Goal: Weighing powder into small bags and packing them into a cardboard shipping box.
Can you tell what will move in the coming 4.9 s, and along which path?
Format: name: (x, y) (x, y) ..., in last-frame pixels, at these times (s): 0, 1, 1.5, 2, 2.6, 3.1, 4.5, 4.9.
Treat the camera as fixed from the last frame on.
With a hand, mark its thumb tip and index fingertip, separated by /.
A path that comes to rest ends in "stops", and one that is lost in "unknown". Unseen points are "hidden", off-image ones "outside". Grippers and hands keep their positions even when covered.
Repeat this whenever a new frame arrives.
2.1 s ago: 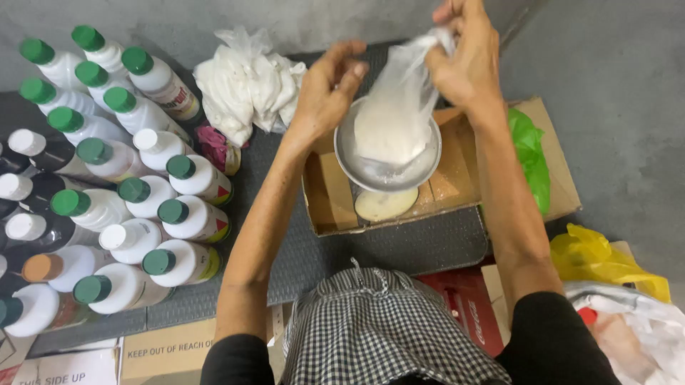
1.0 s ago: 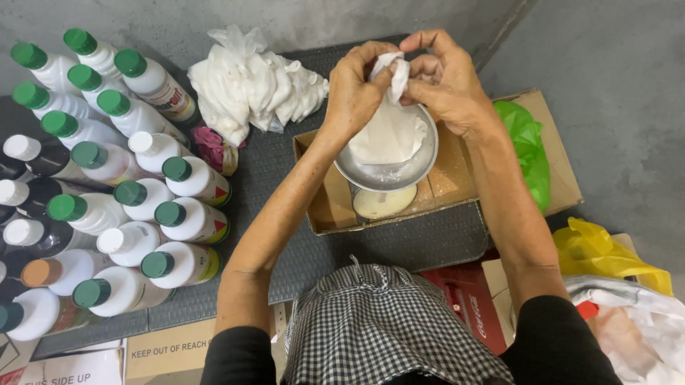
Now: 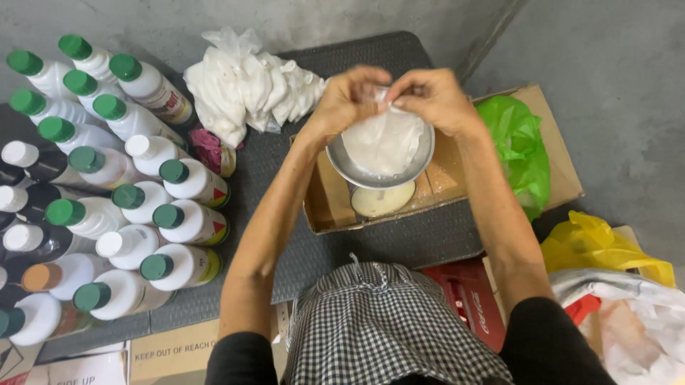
small clear plastic bag of white powder: (382, 139) (380, 120) (386, 115) (385, 128) (393, 129) (403, 134) (434, 171) (374, 135)
left hand: (376, 102)/(377, 77) (312, 74)/(325, 41) (347, 56)/(342, 58) (384, 71)/(391, 54) (400, 109)/(391, 60) (406, 113)/(409, 103) (418, 143)/(421, 137) (368, 128)/(371, 120)
right hand: (400, 102)/(393, 94) (497, 49)/(482, 34) (442, 52)/(440, 27) (389, 85)/(388, 40) (405, 63)/(404, 46) (415, 74)/(412, 64) (406, 125)/(400, 118) (391, 139)/(383, 132)

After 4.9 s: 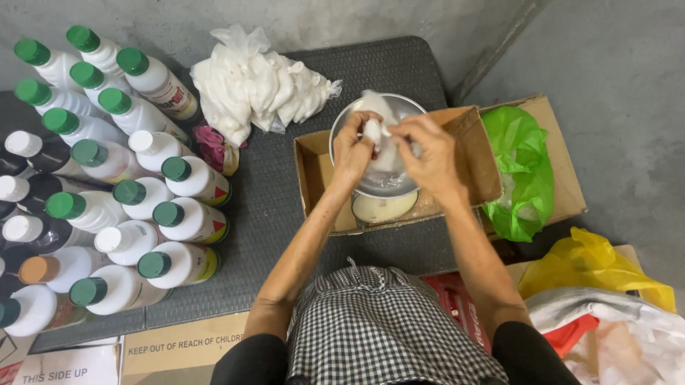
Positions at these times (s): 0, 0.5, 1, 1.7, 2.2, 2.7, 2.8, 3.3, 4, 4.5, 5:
small clear plastic bag of white powder: (380, 134) (372, 140) (376, 139) (387, 151) (381, 152) (389, 146) (386, 148) (378, 146) (274, 179) (248, 154) (214, 47)
left hand: (374, 126)/(378, 119) (373, 130)/(375, 122) (378, 144)/(379, 128) (380, 142)/(376, 133) (375, 133)/(378, 133) (375, 145)/(374, 133) (370, 145)/(370, 134) (342, 139)/(334, 126) (285, 183)/(271, 174) (249, 157)/(241, 154) (217, 55)/(211, 51)
right hand: (397, 138)/(390, 131) (378, 159)/(380, 134) (391, 143)/(395, 128) (396, 141)/(399, 129) (389, 142)/(385, 128) (414, 112)/(415, 104) (414, 123)/(408, 101) (388, 130)/(392, 124) (301, 190)/(298, 173) (284, 160)/(279, 159) (255, 61)/(254, 57)

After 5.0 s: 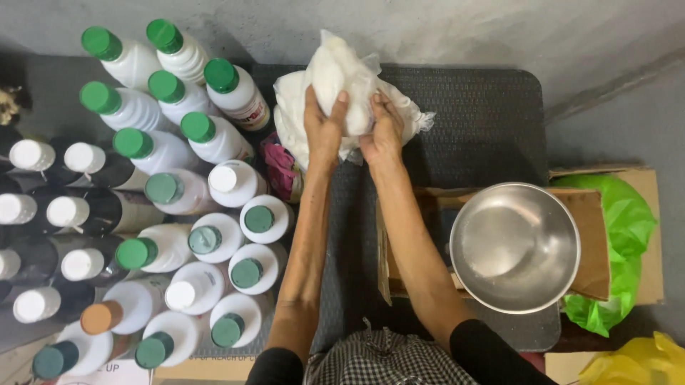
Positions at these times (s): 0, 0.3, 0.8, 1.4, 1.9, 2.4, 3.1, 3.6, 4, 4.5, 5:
small clear plastic bag of white powder: (341, 81) (410, 71) (404, 78) (413, 83) (412, 85) (414, 89) (419, 115) (419, 115) (419, 115) hidden hidden
left hand: (344, 94)/(330, 79) (411, 88)/(389, 67) (398, 93)/(387, 79) (382, 104)/(386, 85) (365, 131)/(369, 104) (364, 133)/(371, 103) (375, 207)/(369, 214) (476, 316)/(477, 303) (528, 362)/(546, 354) outside outside
right hand: (377, 95)/(373, 88) (436, 88)/(439, 83) (410, 95)/(420, 79) (403, 101)/(419, 90) (409, 120)/(415, 94) (398, 121)/(407, 96) (398, 237)/(399, 211) (499, 361)/(502, 340) outside outside outside

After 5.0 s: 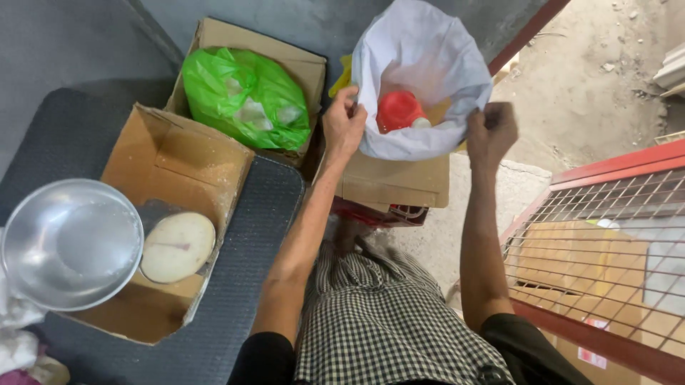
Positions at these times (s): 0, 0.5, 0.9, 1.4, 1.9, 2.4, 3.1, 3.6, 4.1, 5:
round steel weighing bowl: (72, 245) (72, 245) (72, 245) (72, 245) (72, 245) (72, 245) (91, 242) (108, 235) (266, 184) (408, 96)
white sack of powder with red scoop inside: (420, 83) (397, 110) (410, 92) (390, 118) (391, 146) stops
left hand: (361, 108)/(355, 92) (355, 131)/(349, 114) (366, 119)/(364, 96) (362, 156)/(353, 137) (329, 150)/(323, 143) (281, 183)/(269, 176) (98, 296)/(85, 293) (108, 289)/(85, 277) (233, 216)/(214, 187) (367, 121)/(363, 87)
right hand: (479, 110)/(483, 113) (445, 128)/(451, 127) (464, 125)/(469, 127) (426, 123)/(432, 121) (356, 136)/(353, 112) (315, 166)/(303, 154) (132, 230)/(125, 208) (157, 215)/(138, 187) (246, 183)/(232, 156) (410, 120)/(397, 91)

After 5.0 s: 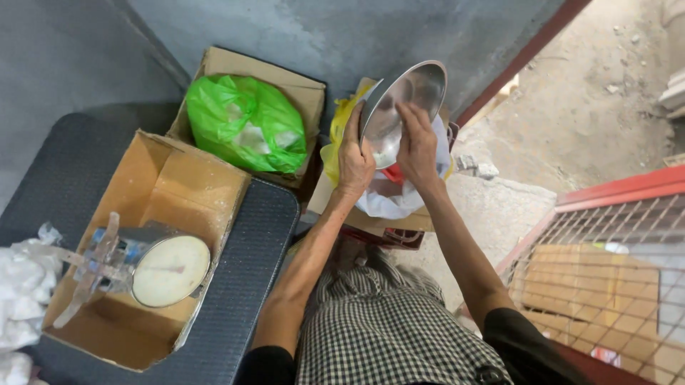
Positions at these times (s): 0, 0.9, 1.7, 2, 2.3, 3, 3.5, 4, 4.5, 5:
round steel weighing bowl: (402, 111) (409, 111) (402, 113) (393, 114) (392, 119) (403, 165) (281, 174) (79, 284) (67, 288) (90, 295)
left hand: (362, 135)/(358, 103) (365, 127)/(365, 98) (363, 134)/(363, 103) (354, 140)/(353, 105) (362, 156)/(352, 118) (381, 185)/(399, 171) (264, 204)/(251, 194) (90, 339)/(78, 331) (88, 335)/(74, 331) (207, 350)/(203, 337)
right hand: (405, 135)/(392, 107) (403, 135)/(393, 105) (393, 147)/(388, 138) (399, 166)/(398, 163) (427, 135)/(414, 131) (434, 130)/(407, 113) (329, 162)/(325, 152) (143, 231)/(130, 217) (128, 222)/(128, 214) (219, 346)/(215, 338)

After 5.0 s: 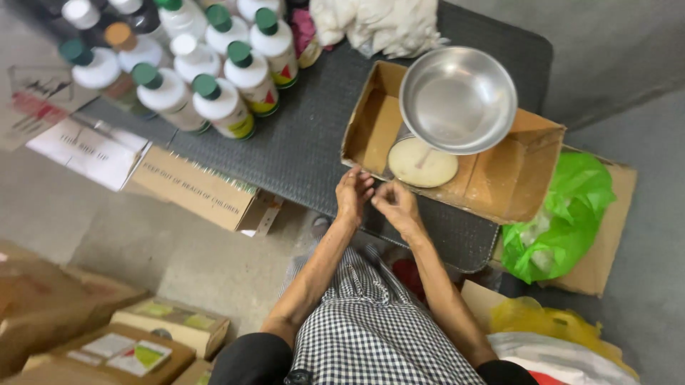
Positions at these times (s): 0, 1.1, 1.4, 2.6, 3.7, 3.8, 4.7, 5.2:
round steel weighing bowl: (458, 99) (458, 99) (458, 99) (536, 52) (555, 45) (556, 43) (468, 80) hidden
open shallow cardboard box: (452, 144) (452, 144) (452, 144) (522, 78) (517, 68) (519, 65) (448, 120) (448, 120)
blue weighing scale with cream dial: (423, 160) (423, 160) (423, 160) (495, 107) (497, 87) (498, 87) (454, 115) (454, 115)
left hand: (352, 173)/(359, 167) (257, 160)/(268, 156) (286, 159)/(310, 154) (445, 137)/(425, 122) (457, 132)/(438, 113) (458, 132)/(438, 115) (291, 142)/(298, 122) (237, 195)/(212, 183)
right hand: (376, 196)/(381, 192) (259, 147)/(253, 105) (316, 196)/(329, 174) (502, 141)/(520, 141) (524, 162)/(525, 158) (533, 165)/(528, 159) (297, 154)/(294, 142) (261, 134)/(231, 132)

